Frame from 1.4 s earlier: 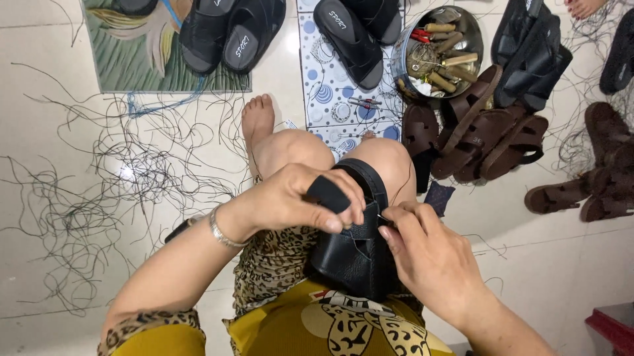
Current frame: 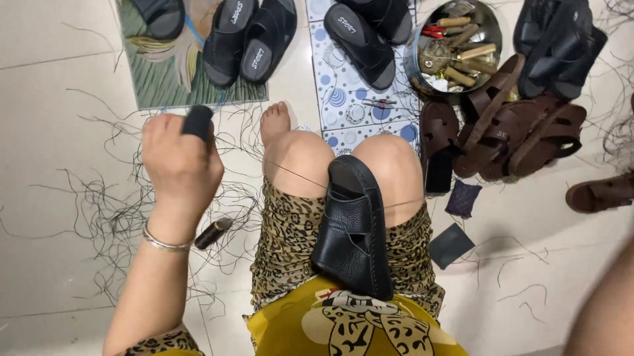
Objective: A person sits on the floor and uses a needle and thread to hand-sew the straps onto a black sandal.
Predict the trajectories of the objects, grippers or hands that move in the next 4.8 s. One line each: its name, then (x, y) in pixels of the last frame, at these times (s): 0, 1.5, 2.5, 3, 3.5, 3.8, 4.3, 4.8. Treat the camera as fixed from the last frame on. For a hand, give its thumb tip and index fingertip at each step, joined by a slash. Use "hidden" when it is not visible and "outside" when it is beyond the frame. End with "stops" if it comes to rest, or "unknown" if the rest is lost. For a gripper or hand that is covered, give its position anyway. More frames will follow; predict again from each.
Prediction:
black leather sandal: (353, 229) (353, 229) (347, 241) (345, 243) (350, 243) (347, 244) (340, 240) (361, 228)
wooden-handled sewing awl: hidden (469, 195) (413, 227) (382, 216) (387, 223) (395, 232) (458, 243) (436, 218)
black sewing thread: (302, 178) (296, 174) (258, 168) (258, 168) (353, 214) (356, 214) (391, 216) (398, 211)
left hand: (212, 120)/(205, 133) (259, 156)/(248, 120) (352, 199)/(331, 194) (358, 197)/(336, 190) (334, 255)/(334, 247) (343, 214)/(326, 214) (337, 197)/(347, 183) (338, 205)/(341, 198)
right hand: (585, 175)/(556, 158) (467, 216)/(462, 171) (423, 247)/(386, 212) (387, 223)/(390, 215) (395, 231)/(392, 214) (396, 239)/(394, 220) (432, 256)/(418, 231) (412, 221)/(405, 221)

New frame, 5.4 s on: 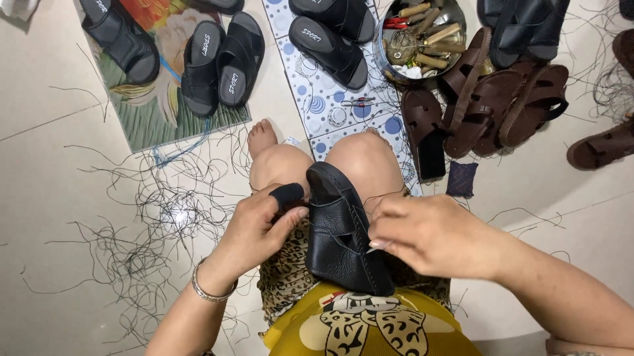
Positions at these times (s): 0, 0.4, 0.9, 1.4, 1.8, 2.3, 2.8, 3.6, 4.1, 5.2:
black leather sandal: (344, 231) (338, 232) (338, 232) (338, 232) (330, 235) (327, 232) (326, 235) (321, 241) (332, 241) (332, 241)
wooden-handled sewing awl: (384, 245) (387, 233) (390, 218) (392, 203) (392, 206) (391, 208) (357, 207) (445, 209) (396, 211) (458, 231)
black sewing thread: (378, 198) (374, 189) (285, 178) (273, 198) (278, 186) (270, 179) (312, 195) (380, 208) (298, 209) (284, 213)
left hand: (307, 212)/(298, 217) (288, 199)/(278, 202) (207, 154)/(237, 163) (182, 144)/(203, 170) (308, 224)/(306, 220) (335, 222)/(317, 233) (308, 199)/(306, 201) (305, 207)/(307, 190) (282, 203)/(278, 179) (199, 186)/(227, 206)
right hand: (381, 238)/(376, 239) (425, 151)/(428, 149) (387, 215)/(386, 214) (374, 189)/(375, 205) (402, 217)/(372, 202) (404, 225)/(360, 197) (368, 219)/(367, 203) (457, 233)/(442, 207) (392, 194)/(383, 192) (440, 242)/(437, 255)

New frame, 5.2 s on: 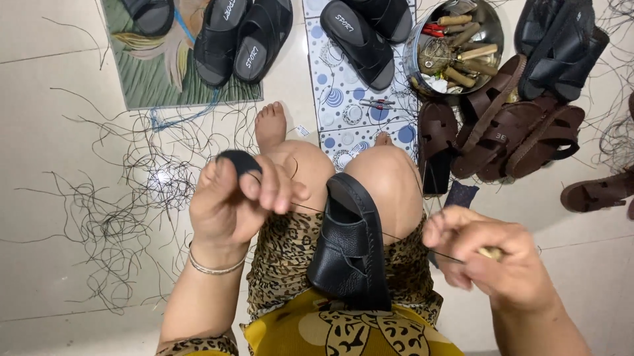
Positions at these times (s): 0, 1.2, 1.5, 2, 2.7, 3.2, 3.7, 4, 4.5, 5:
black leather sandal: (349, 245) (344, 259) (346, 256) (341, 256) (352, 256) (346, 251) (349, 239) (355, 242) (357, 236) (348, 240)
wooden-handled sewing awl: (483, 254) (406, 238) (422, 236) (391, 227) (393, 235) (477, 241) (404, 277) (427, 244) (440, 177) (428, 208)
black sewing thread: (309, 209) (390, 198) (390, 198) (390, 198) (274, 195) (400, 228) (394, 196) (398, 195) (397, 180) (307, 174)
left hand: (225, 167)/(254, 194) (350, 225)/(337, 210) (355, 217)/(341, 210) (354, 214)/(321, 215) (350, 231)/(333, 230) (329, 210)/(335, 203) (325, 219)/(331, 205) (330, 218)/(335, 207) (322, 201)/(317, 199) (224, 131)/(262, 152)
right hand: (462, 263)/(456, 274) (418, 254)/(383, 234) (435, 259)/(395, 225) (399, 239)/(398, 224) (403, 247)/(394, 233) (453, 256)/(440, 218) (400, 274)/(399, 275) (402, 243)/(396, 240) (413, 183)/(411, 179) (500, 171)/(494, 151)

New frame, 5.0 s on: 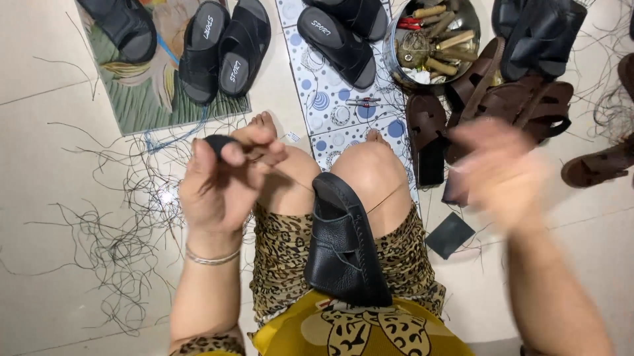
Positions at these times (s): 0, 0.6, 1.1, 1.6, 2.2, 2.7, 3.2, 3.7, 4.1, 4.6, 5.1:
wooden-handled sewing awl: (417, 203) (406, 241) (401, 229) (397, 216) (404, 215) (366, 203) (372, 213) (460, 203) (437, 208) (406, 214) (416, 217)
black sewing thread: (292, 180) (279, 191) (279, 186) (289, 174) (289, 174) (286, 170) (267, 179) (396, 204) (383, 193) (383, 190) (299, 187)
left hand: (201, 146)/(240, 163) (162, 133)/(196, 151) (178, 132)/(206, 152) (343, 231)/(318, 240) (355, 222)/(328, 249) (341, 214)/(334, 222) (316, 235)/(324, 230) (324, 211)/(320, 206) (296, 196)/(292, 161) (313, 201)/(307, 198) (247, 184)/(246, 161)
right hand: (486, 159)/(479, 140) (384, 247)/(375, 228) (402, 181)/(397, 196) (410, 228)/(377, 206) (418, 230)/(373, 200) (383, 219)/(373, 195) (383, 220)/(377, 206) (474, 228)/(451, 202) (409, 204)/(402, 213) (404, 194)/(395, 190) (623, 143)/outside

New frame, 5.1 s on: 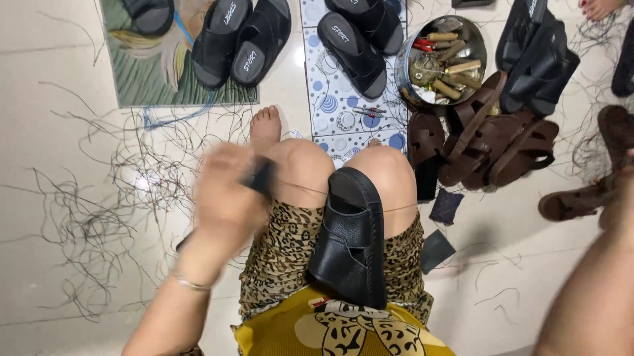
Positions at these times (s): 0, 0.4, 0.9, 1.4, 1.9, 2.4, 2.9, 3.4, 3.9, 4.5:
black leather sandal: (350, 239) (349, 247) (343, 246) (343, 261) (341, 260) (346, 259) (338, 256) (346, 255) stops
wooden-handled sewing awl: (426, 231) (435, 234) (428, 245) (411, 230) (424, 231) (409, 220) (385, 218) (390, 226) (404, 218) (483, 227)
black sewing thread: (302, 188) (393, 230) (308, 206) (410, 200) (410, 200) (410, 200) (410, 200) (373, 230) (373, 223) (429, 219)
left hand: (260, 177)/(264, 152) (300, 232)/(327, 239) (257, 163)/(268, 187) (354, 220)/(355, 211) (357, 219)/(347, 216) (358, 207)/(353, 208) (354, 204)/(350, 207) (350, 263)/(356, 256) (349, 236)/(351, 233) (340, 221)/(346, 206)
right hand: (601, 188)/(630, 153) (407, 240)/(400, 238) (422, 214)/(425, 222) (426, 251)/(395, 229) (432, 248)/(391, 225) (423, 230)/(395, 216) (397, 223)/(398, 214) (401, 232)/(400, 215) (407, 224)/(394, 214) (506, 245)/(479, 205)

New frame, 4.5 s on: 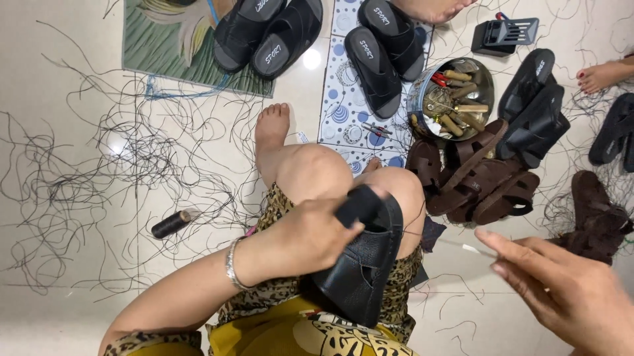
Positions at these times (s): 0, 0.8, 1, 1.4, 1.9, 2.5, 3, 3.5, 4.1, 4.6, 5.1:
black leather sandal: (359, 261) (355, 254) (355, 254) (355, 253) (362, 254) (362, 254) (383, 215) (353, 244) (347, 251) (345, 249) (351, 242)
wooden-handled sewing awl: (483, 253) (498, 188) (477, 204) (428, 243) (402, 256) (408, 237) (412, 222) (458, 264) (414, 243) (417, 239) (389, 236)
black sewing thread: (431, 237) (313, 188) (299, 188) (405, 222) (323, 204) (302, 185) (294, 161) (297, 200) hidden hidden (348, 223)
left hand: (354, 226)/(363, 212) (294, 170)/(297, 153) (252, 149)/(255, 137) (341, 232)/(350, 244) (319, 161)/(316, 195) (190, 150)/(209, 164) (179, 164)/(194, 173) (249, 190)/(234, 177) (370, 229)/(371, 212) (369, 218)/(364, 213) (334, 249)/(321, 252)
right hand: (502, 274)/(484, 232) (508, 178)/(520, 181) (621, 191)/(606, 192) (405, 246)/(397, 242) (420, 215)/(411, 226) (393, 242)/(407, 195) (395, 209)/(435, 176) (430, 257)/(462, 207) (418, 263)/(395, 239) (424, 257)/(397, 231) (397, 244)/(401, 231)

